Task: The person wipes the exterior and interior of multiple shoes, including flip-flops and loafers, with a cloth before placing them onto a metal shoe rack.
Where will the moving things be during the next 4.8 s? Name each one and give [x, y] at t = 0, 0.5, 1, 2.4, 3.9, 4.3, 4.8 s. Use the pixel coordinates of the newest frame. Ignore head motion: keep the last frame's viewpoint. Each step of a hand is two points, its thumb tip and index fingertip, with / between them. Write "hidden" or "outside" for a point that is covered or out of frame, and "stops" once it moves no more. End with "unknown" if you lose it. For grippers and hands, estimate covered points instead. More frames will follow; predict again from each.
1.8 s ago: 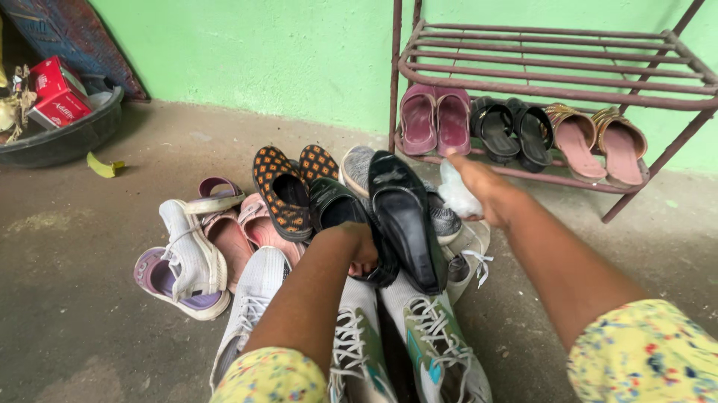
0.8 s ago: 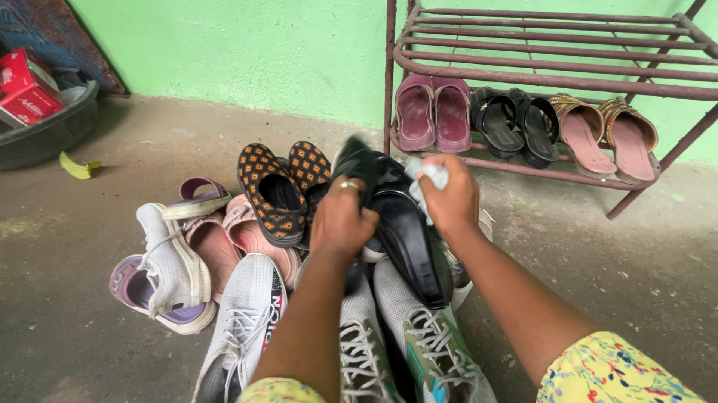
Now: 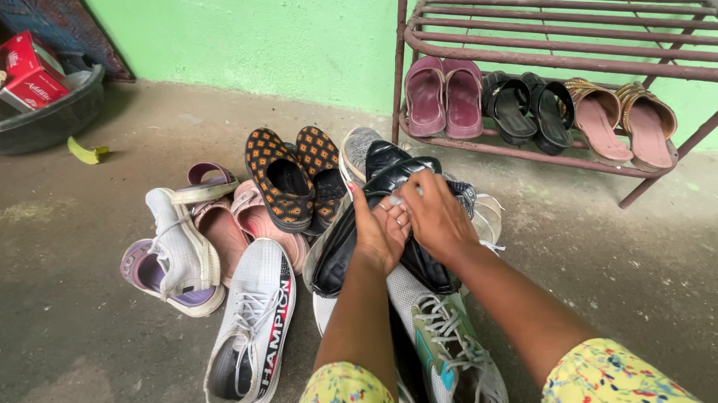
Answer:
glossy black loafer: [357, 224] [352, 230] [368, 225] [364, 232] [412, 222] [388, 235] [389, 236]
small white cloth: [398, 199] [399, 186] [430, 178] [377, 192] [434, 154] [395, 200] [396, 191]
left hand: [349, 186]/[408, 189] [354, 193]/[399, 199] [417, 200]/[415, 204] [416, 208]/[411, 207] [400, 167]/[409, 182] [368, 189]/[385, 191] [369, 185]/[389, 197]
right hand: [414, 207]/[405, 194] [401, 184]/[401, 186] [435, 191]/[428, 163] [389, 200]/[374, 188] [429, 152]/[423, 136] [396, 215]/[386, 208] [396, 202]/[392, 200]

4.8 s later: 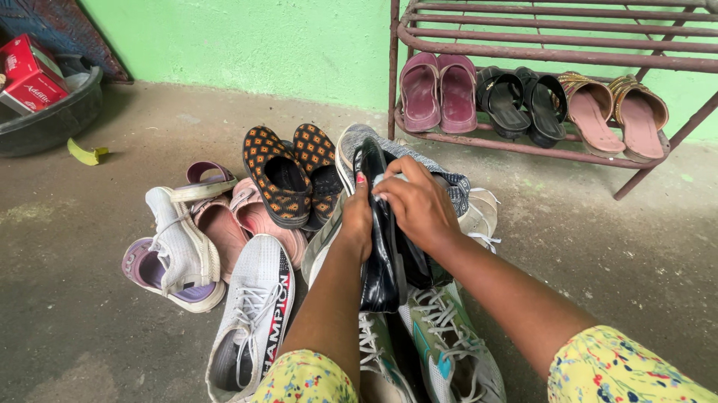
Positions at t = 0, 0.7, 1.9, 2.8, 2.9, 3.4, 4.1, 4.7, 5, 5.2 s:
glossy black loafer: [380, 229] [404, 198] [392, 201] [385, 208] [384, 206] [388, 205] [363, 215] [363, 194] [354, 195] [359, 190]
small white cloth: [384, 184] [423, 148] hidden [414, 268] [409, 244] [419, 213] [379, 214] [431, 190] [453, 176] [451, 178]
left hand: [359, 180]/[380, 191] [387, 143]/[402, 154] [402, 195]/[402, 208] [392, 195]/[398, 206] [389, 194]/[398, 203] [393, 213]/[394, 231] [353, 172]/[379, 195] [398, 181]/[375, 181] [428, 236]/[404, 213] [422, 195]/[411, 204]
right hand: [384, 194]/[380, 192] [411, 158]/[412, 145] [394, 254]/[393, 256] [409, 273]/[408, 270] [402, 246]/[400, 246] [406, 217]/[409, 212] [386, 215]/[384, 210] [430, 168]/[425, 168] [464, 150]/[457, 156] [463, 154]/[456, 157]

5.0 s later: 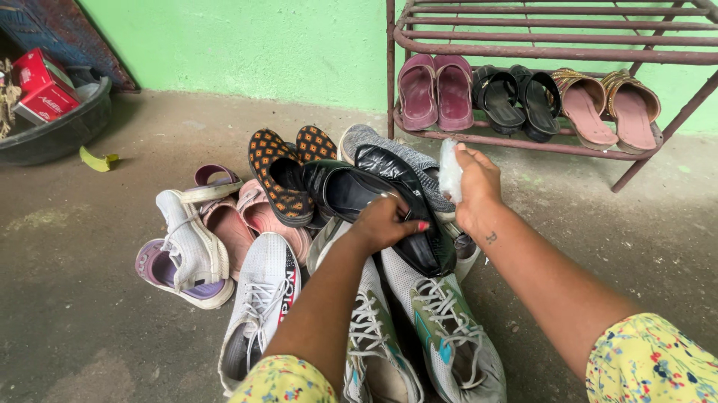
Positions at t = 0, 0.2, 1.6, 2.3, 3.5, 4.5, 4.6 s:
glossy black loafer: [353, 193] [358, 188] [350, 184] hidden [419, 138] [435, 114] [429, 126]
small white cloth: [450, 171] [448, 173] [402, 173] [367, 127] hidden [424, 51] [425, 82]
left hand: [427, 232]/[403, 209] [420, 191]/[409, 200] [395, 174]/[408, 181] [360, 123]/[372, 131] [375, 59]/[398, 103] [383, 42]/[428, 68] [367, 42]/[425, 57]
right hand: [460, 145]/[453, 151] [459, 149]/[452, 153] [403, 190]/[398, 166] [373, 139]/[372, 125] [389, 92]/[397, 105] [425, 20]/[439, 39] [405, 54]/[419, 52]

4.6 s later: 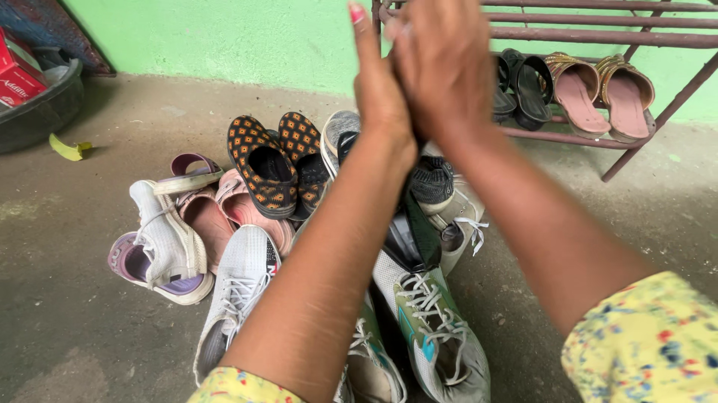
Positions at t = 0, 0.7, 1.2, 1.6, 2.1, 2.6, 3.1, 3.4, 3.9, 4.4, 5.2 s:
glossy black loafer: [423, 113] [400, 157] [392, 164] [375, 170] [372, 180] [370, 180] [364, 192] [364, 189] [362, 197] [367, 201] [383, 199]
small white cloth: [420, 63] [424, 183] [417, 155] [389, 157] [381, 174] [344, 225] [387, 157] [345, 238] [362, 209] [379, 181] [436, 142]
left hand: [355, 14]/[419, 36] [410, 182]/[406, 180] [397, 142]/[396, 154] [368, 143]/[384, 161] [367, 160]/[379, 164] [353, 173]/[363, 178] [353, 182]/[362, 184] [343, 175]/[357, 181] [356, 181]/[368, 189] [334, 163]/[378, 196] [392, 194]/[388, 196]
right hand: [398, 29]/[413, 28] [427, 188]/[420, 165] [430, 140]/[423, 130] [387, 162]/[379, 153] [383, 174]/[376, 168] [354, 227]/[344, 226] [388, 149]/[386, 147] [351, 245]/[344, 239] [374, 204]/[366, 207] [379, 184]/[371, 182] [434, 134]/[430, 129]

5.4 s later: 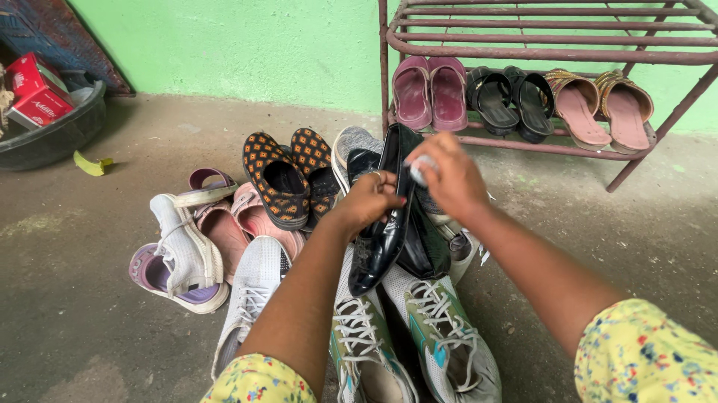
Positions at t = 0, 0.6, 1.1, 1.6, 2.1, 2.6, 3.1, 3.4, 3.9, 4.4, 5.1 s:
glossy black loafer: [387, 210] [363, 230] [365, 226] [369, 222] [364, 223] [371, 157] [352, 247] [347, 253] [351, 248] stops
small white cloth: [422, 169] [377, 212] [398, 193] [410, 188] [391, 201] [413, 148] [404, 202] [369, 227] [379, 216] hidden hidden
left hand: [403, 195]/[401, 193] [369, 192]/[379, 199] [364, 196]/[376, 205] [364, 202]/[375, 212] [361, 196]/[369, 208] [395, 144]/[374, 166] [386, 226]/[387, 209] [368, 218]/[375, 219] stops
right hand: [420, 163]/[416, 158] [385, 207]/[378, 203] [405, 191]/[398, 185] [404, 188]/[403, 185] [389, 197]/[384, 197] [408, 145]/[406, 138] [401, 201]/[403, 195] [375, 226]/[376, 223] [381, 214]/[384, 210] [388, 225]/[388, 218] [390, 228]/[387, 221]

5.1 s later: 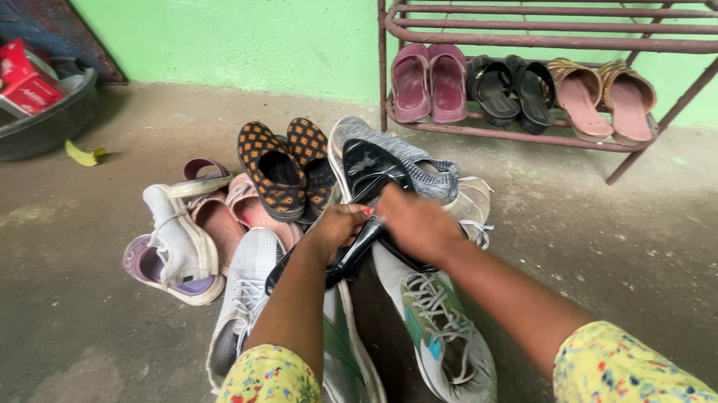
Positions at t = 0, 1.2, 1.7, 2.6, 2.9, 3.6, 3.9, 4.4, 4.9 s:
glossy black loafer: [353, 244] [353, 245] [349, 245] [353, 240] [363, 230] [405, 101] [391, 156] [422, 180] [417, 177]
small white cloth: hidden hidden hidden [393, 211] [417, 184] [439, 89] [445, 118] [438, 155] [433, 168]
left hand: [371, 212]/[374, 215] [369, 210]/[371, 212] [368, 212]/[367, 213] [371, 209]/[371, 213] [389, 187]/[390, 193] [399, 56]/[391, 91] [384, 109]/[387, 121] [411, 192]/[390, 202] [400, 215]/[390, 217]
right hand: [389, 221]/[386, 214] [387, 213]/[392, 206] [386, 230]/[380, 220] [398, 215]/[392, 211] [407, 188]/[412, 174] [438, 89]/[434, 79] [430, 117]/[427, 105] [427, 157]/[426, 142] [426, 171]/[423, 158]

